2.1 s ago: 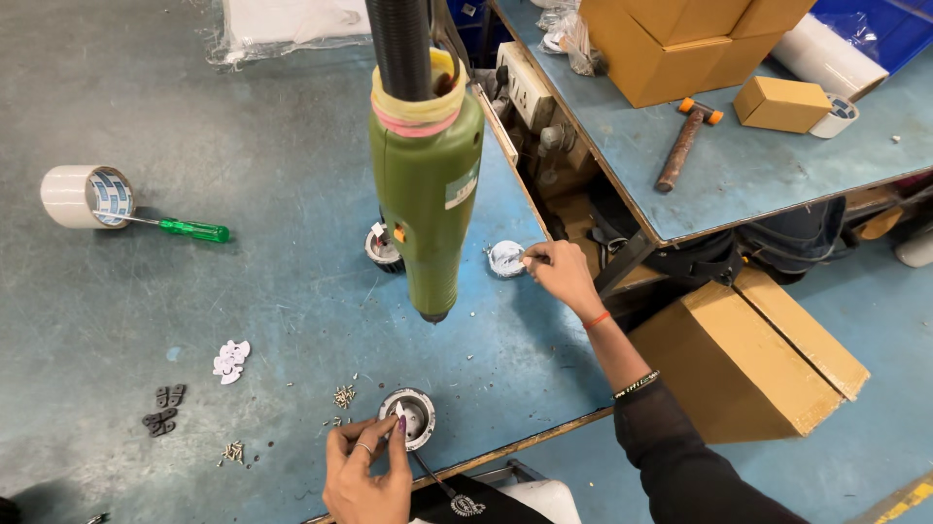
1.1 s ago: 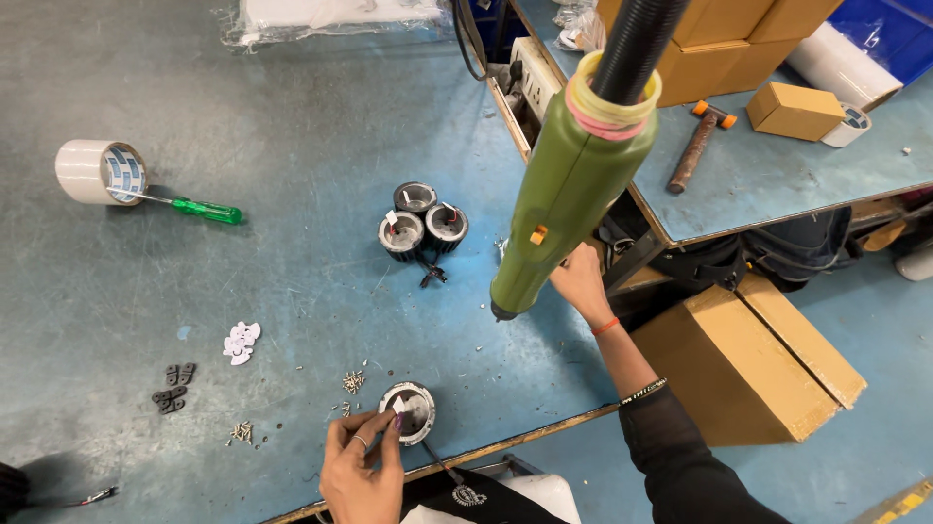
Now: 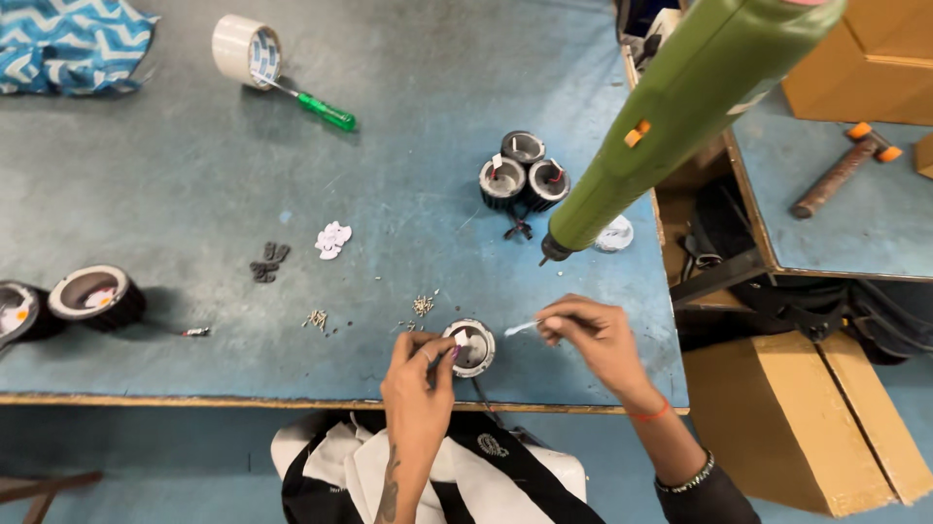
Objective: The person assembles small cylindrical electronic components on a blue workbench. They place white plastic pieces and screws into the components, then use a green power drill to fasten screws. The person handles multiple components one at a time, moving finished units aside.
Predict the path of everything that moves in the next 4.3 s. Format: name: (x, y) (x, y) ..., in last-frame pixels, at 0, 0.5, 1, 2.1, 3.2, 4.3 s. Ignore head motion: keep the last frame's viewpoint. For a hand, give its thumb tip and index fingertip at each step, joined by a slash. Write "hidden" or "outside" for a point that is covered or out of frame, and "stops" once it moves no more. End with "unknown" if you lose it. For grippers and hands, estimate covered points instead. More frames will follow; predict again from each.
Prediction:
small paste applicator stick: (525, 326) (479, 329) (475, 323) (470, 326) (469, 323) (470, 318)
right hand: (549, 320)/(538, 317) (493, 319)/(482, 319) (482, 311)/(474, 311) (475, 313)/(468, 310) (473, 307)/(465, 305) (478, 302)/(470, 299)

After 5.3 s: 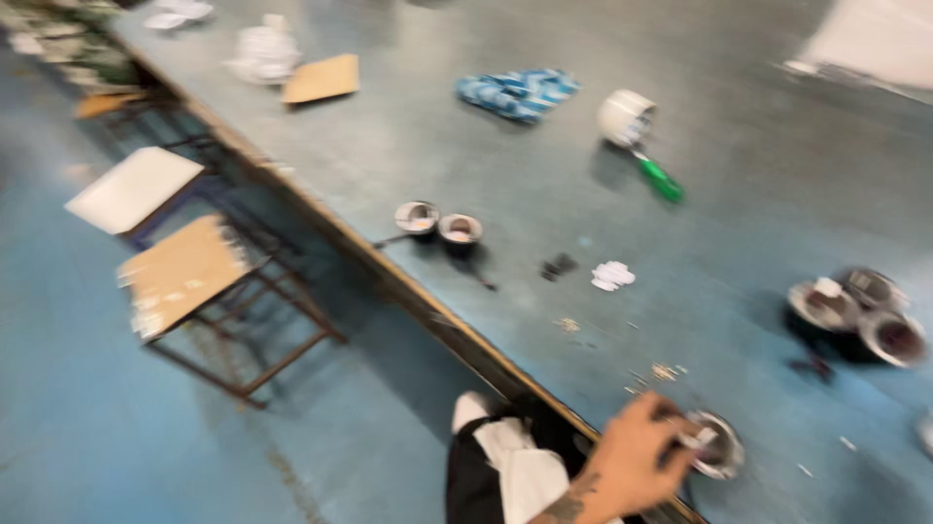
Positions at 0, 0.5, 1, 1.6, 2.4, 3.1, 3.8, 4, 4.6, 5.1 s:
black cylindrical lamp housing with cable: (711, 444) (697, 456) (717, 453) (703, 452) (699, 460) (710, 453) (699, 456) (702, 462) stops
small square LED chip with yellow center: (703, 437) (692, 453) (709, 452) (693, 450) (695, 459) hidden hidden (695, 465) stops
left hand: (689, 455)/(693, 431) (680, 480)/(686, 446) (693, 480)/(703, 449) (682, 479)/(692, 446) (677, 483)/(686, 451) (684, 475)/(698, 456) (679, 474)/(689, 453) (681, 484)/(693, 444) stops
right hand: (863, 428)/(879, 429) outside unknown

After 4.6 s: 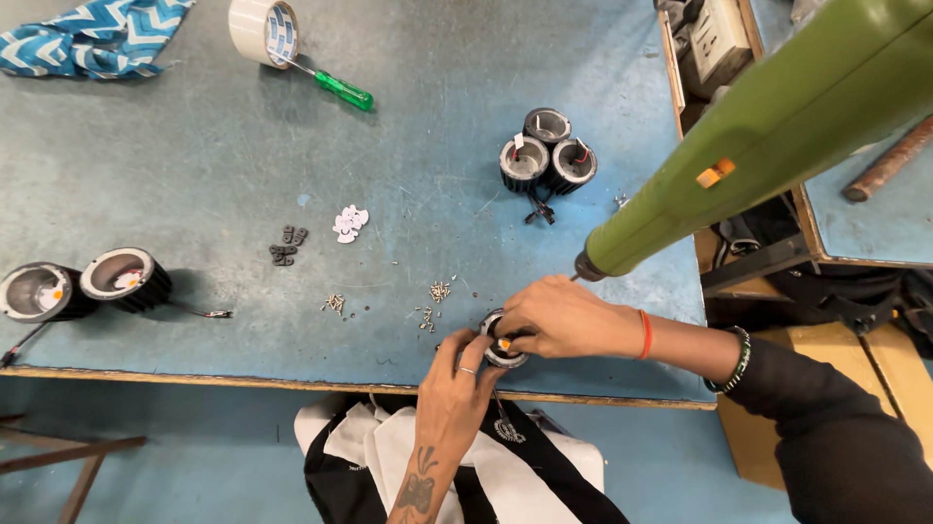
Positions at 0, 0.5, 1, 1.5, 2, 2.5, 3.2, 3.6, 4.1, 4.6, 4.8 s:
left hand: (501, 365)/(485, 335) (501, 366)/(490, 336) (501, 371)/(494, 342) (466, 369)/(493, 339) (461, 373)/(489, 335) (467, 370)/(490, 332) (470, 370)/(489, 345) (474, 371)/(490, 345) (468, 364)/(490, 343) stops

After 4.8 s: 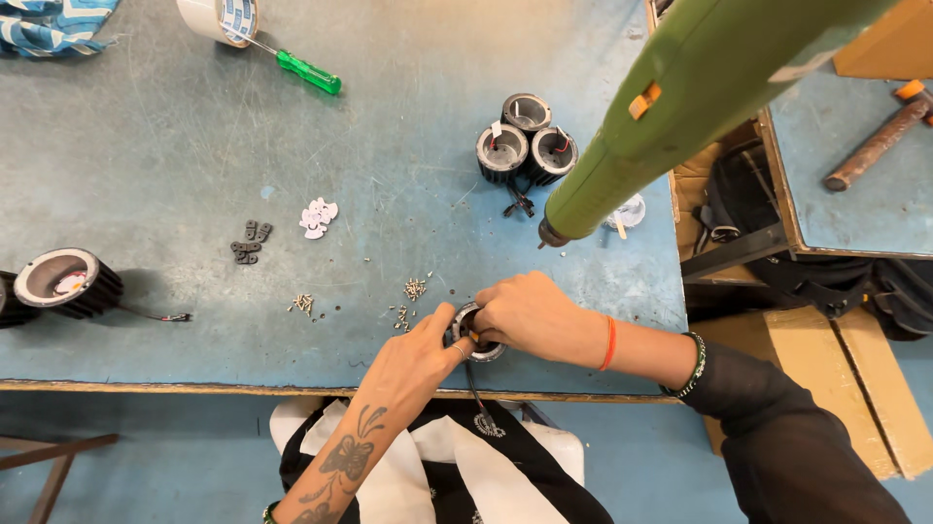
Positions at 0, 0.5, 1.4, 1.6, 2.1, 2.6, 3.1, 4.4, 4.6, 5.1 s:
right hand: (487, 340)/(493, 334) (496, 335)/(482, 333) (481, 323)/(467, 292) (480, 323)/(475, 298) (483, 321)/(486, 297) (490, 332)/(485, 312) (487, 342)/(483, 336) (486, 342)/(491, 337) (488, 340)/(485, 332) (480, 325)/(468, 286)

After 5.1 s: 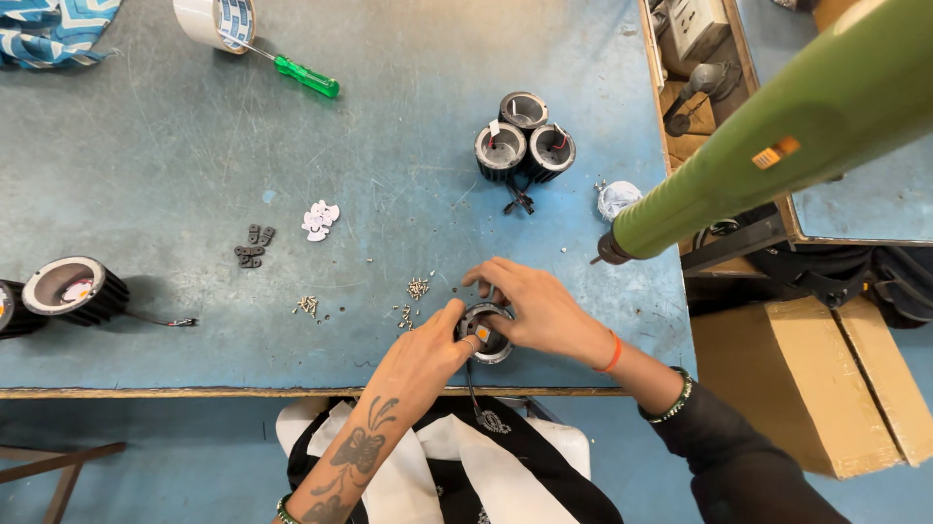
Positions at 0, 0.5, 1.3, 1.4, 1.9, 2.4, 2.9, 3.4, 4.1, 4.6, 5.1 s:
white plastic LED holder: (319, 220) (319, 220) (319, 220) (319, 220) (319, 220) (319, 220) (421, 226) (447, 232) (457, 243) (455, 252) (505, 320)
left hand: (451, 355)/(472, 337) (453, 353)/(477, 331) (453, 357)/(466, 344) (454, 357)/(466, 345) (459, 354)/(475, 339) (469, 345)/(481, 335) (466, 348)/(472, 338) (470, 347)/(468, 333) (478, 332)/(474, 304) (463, 352)/(472, 339) (462, 353)/(477, 336)
right hand: (483, 323)/(470, 284) (489, 319)/(471, 300) (493, 321)/(478, 298) (504, 320)/(487, 301) (493, 293)/(478, 281) (341, 223)/(311, 206) (423, 220)/(410, 203) (461, 239)/(450, 215) (484, 226)/(473, 214) (450, 268)/(448, 240) (517, 336)/(501, 310)

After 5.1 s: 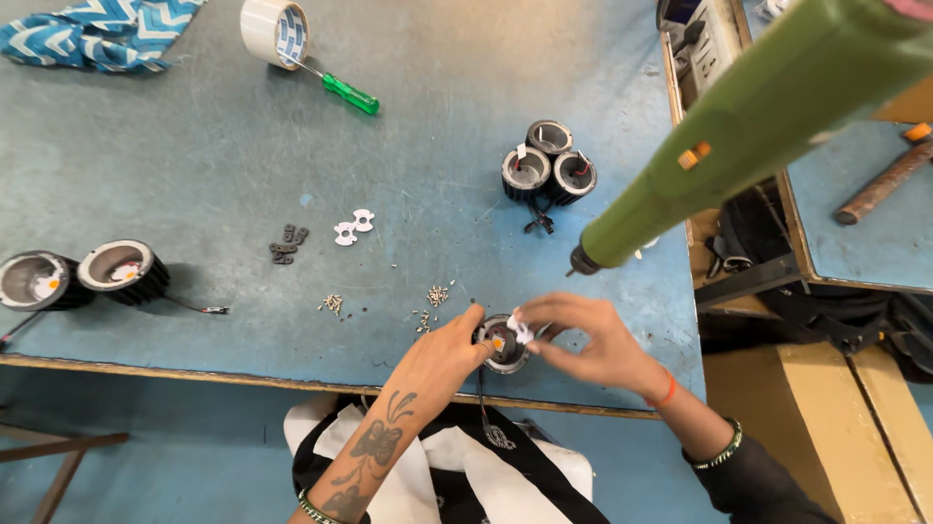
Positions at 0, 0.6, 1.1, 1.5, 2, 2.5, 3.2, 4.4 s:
white plastic LED holder: (520, 330) (501, 343) (499, 338) (503, 340) (502, 346) stops
right hand: (531, 346)/(518, 320) (532, 361)/(518, 345) (521, 358)/(509, 339) (523, 360)/(510, 339) (523, 358)/(507, 345) (510, 355)/(502, 340) (503, 350)/(502, 339) (520, 348)/(499, 336)

